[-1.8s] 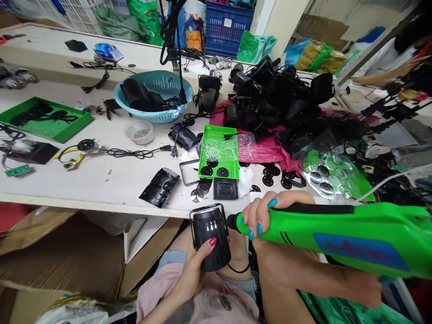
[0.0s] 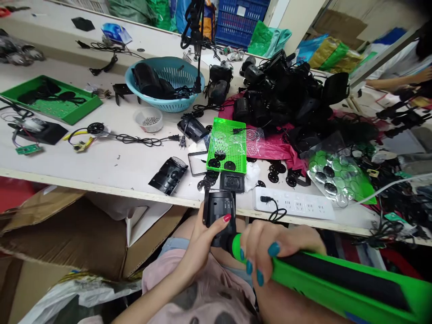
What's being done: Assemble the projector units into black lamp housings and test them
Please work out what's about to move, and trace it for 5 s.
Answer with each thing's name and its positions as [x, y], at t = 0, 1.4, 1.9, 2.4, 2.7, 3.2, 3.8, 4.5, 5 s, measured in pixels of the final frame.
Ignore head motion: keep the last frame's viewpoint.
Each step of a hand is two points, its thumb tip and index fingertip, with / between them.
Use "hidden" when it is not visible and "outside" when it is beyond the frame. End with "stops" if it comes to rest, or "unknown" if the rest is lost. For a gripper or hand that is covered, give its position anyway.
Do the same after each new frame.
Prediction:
black projector lamp with power cord: [220, 219] [219, 213] [209, 225] [189, 218] [192, 211] [197, 192] [204, 179] [204, 178] [203, 185]
green electric screwdriver: [334, 279] hidden [299, 280] [288, 197] [284, 169] [268, 180] [321, 194] [319, 197] [309, 192]
left hand: [225, 215]/[216, 197] [220, 210]/[217, 200] [210, 222]/[209, 214] [189, 211]/[185, 201] [197, 204]/[180, 189] [202, 193]/[188, 171] [217, 187]/[220, 190] [217, 192]/[224, 181] unknown

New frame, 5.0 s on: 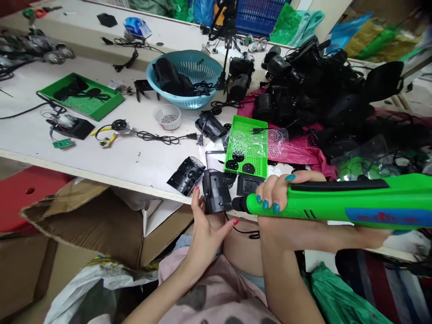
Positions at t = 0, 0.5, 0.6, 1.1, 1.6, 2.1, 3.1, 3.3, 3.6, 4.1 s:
black projector lamp with power cord: [222, 188] [220, 195] [221, 196] [222, 197] [237, 230] [194, 258] [204, 280] [203, 281] [205, 282] [204, 291]
green electric screwdriver: [341, 202] [328, 199] [331, 209] [382, 222] [376, 105] stops
right hand: [347, 198]/[297, 187] [331, 213]/[264, 195] [339, 215]/[272, 203] outside/[359, 198] [258, 223]/[267, 194] [206, 249]/[201, 224] [196, 308]/[214, 262] [195, 310]/[212, 264] [194, 314]/[211, 266] outside/[210, 284]

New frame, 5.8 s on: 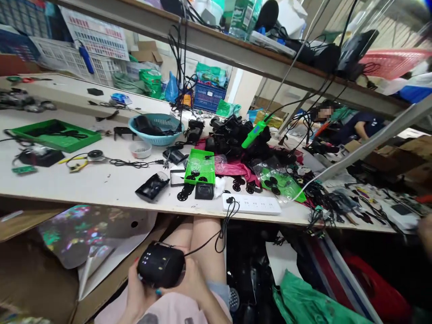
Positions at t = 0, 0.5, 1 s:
black projector lamp with power cord: [162, 265] [166, 250] [181, 245]
right hand: [155, 295]/[169, 247] [234, 212]/[237, 205] [233, 198]/[230, 198]

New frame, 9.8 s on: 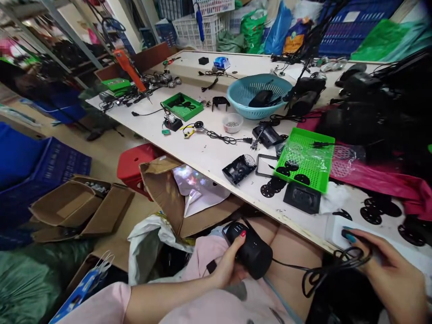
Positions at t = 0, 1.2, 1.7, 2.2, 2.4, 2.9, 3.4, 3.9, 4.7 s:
black projector lamp with power cord: [250, 249] [254, 259] [254, 257] [252, 257] [265, 273] [265, 289] [268, 296] [264, 306] [279, 323]
left hand: [242, 235]/[258, 243] [247, 244]/[260, 253] [250, 243]/[260, 252] [254, 254]/[257, 258] [191, 210]/[191, 207] [170, 204]/[167, 203] [171, 212]/[170, 210] outside outside
right hand: [353, 243]/[353, 233] [354, 240]/[354, 230] [362, 243]/[362, 231] [252, 274]/[261, 249] [267, 284]/[274, 260] [269, 307]/[272, 280] [274, 320]/[274, 290] outside/[268, 297] outside/[282, 312]

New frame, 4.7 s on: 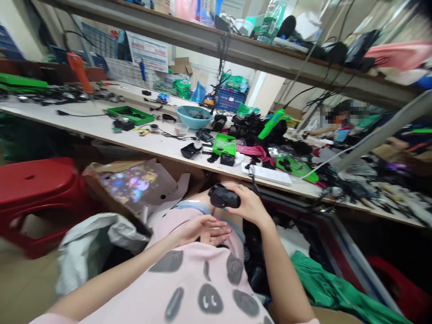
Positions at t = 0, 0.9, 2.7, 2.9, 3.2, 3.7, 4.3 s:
black projector lamp with power cord: [224, 197] [222, 197] [213, 163] [212, 172] [210, 162] [211, 157] [210, 151]
black lamp housing half cover: hidden hidden [215, 159] [217, 151] [242, 153] [236, 141] [236, 141]
right hand: [227, 207]/[224, 189] [226, 206]/[222, 188] [221, 174]/[205, 155] [223, 165]/[211, 144] [240, 156]/[240, 143] [214, 148]/[209, 150] [218, 139]/[218, 141]

